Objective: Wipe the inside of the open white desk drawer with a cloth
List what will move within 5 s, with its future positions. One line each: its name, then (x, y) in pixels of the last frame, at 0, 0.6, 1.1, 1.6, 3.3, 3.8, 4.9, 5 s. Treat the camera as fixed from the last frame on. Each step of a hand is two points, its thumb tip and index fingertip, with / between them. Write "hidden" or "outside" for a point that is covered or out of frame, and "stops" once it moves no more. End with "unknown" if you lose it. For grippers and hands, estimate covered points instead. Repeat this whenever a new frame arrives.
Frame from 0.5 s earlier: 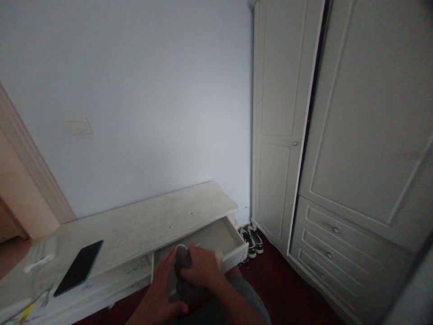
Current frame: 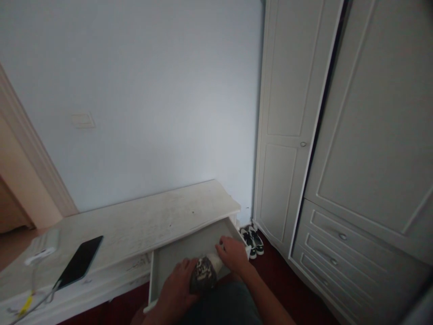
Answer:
grey and beige cloth: (206, 271) (185, 268) (163, 264) (159, 259) hidden (178, 292) (202, 273) (196, 280)
right hand: (218, 244)/(221, 244) (215, 246)/(218, 251) (211, 247)/(217, 252) (211, 248)/(217, 252) (218, 248)/(220, 254) stops

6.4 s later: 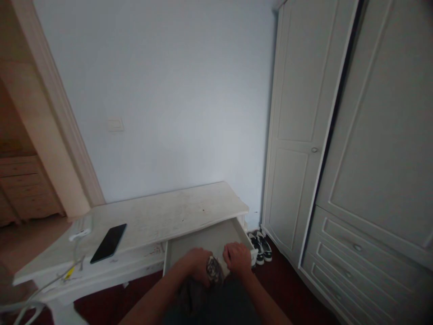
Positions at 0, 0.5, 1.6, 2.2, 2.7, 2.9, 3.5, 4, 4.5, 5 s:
grey and beige cloth: (211, 272) (192, 283) (169, 262) (158, 276) (147, 290) (152, 289) (195, 282) (202, 266) stops
left hand: (208, 291)/(212, 267) (186, 294)/(193, 269) (173, 249)/(169, 246) unknown

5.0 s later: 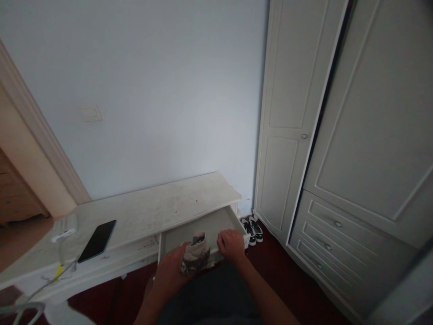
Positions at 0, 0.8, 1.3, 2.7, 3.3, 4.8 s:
grey and beige cloth: (196, 255) (196, 256) (203, 254) (189, 261) (199, 255) (203, 249)
left hand: (196, 265)/(194, 247) (191, 267)/(192, 247) (183, 273)/(189, 264) (186, 268)/(183, 268) stops
right hand: (220, 235)/(222, 241) (220, 227)/(220, 237) (159, 290)/(168, 255) (195, 270)/(190, 253) (207, 259)/(199, 250) (210, 257)/(204, 244)

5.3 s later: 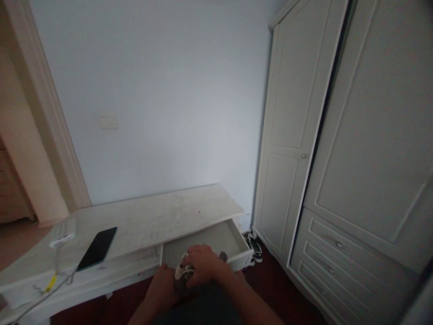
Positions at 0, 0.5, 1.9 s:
grey and beige cloth: (185, 274) (224, 256) (186, 267)
right hand: (189, 287)/(184, 268) (223, 257)/(222, 249) (184, 277)/(189, 261)

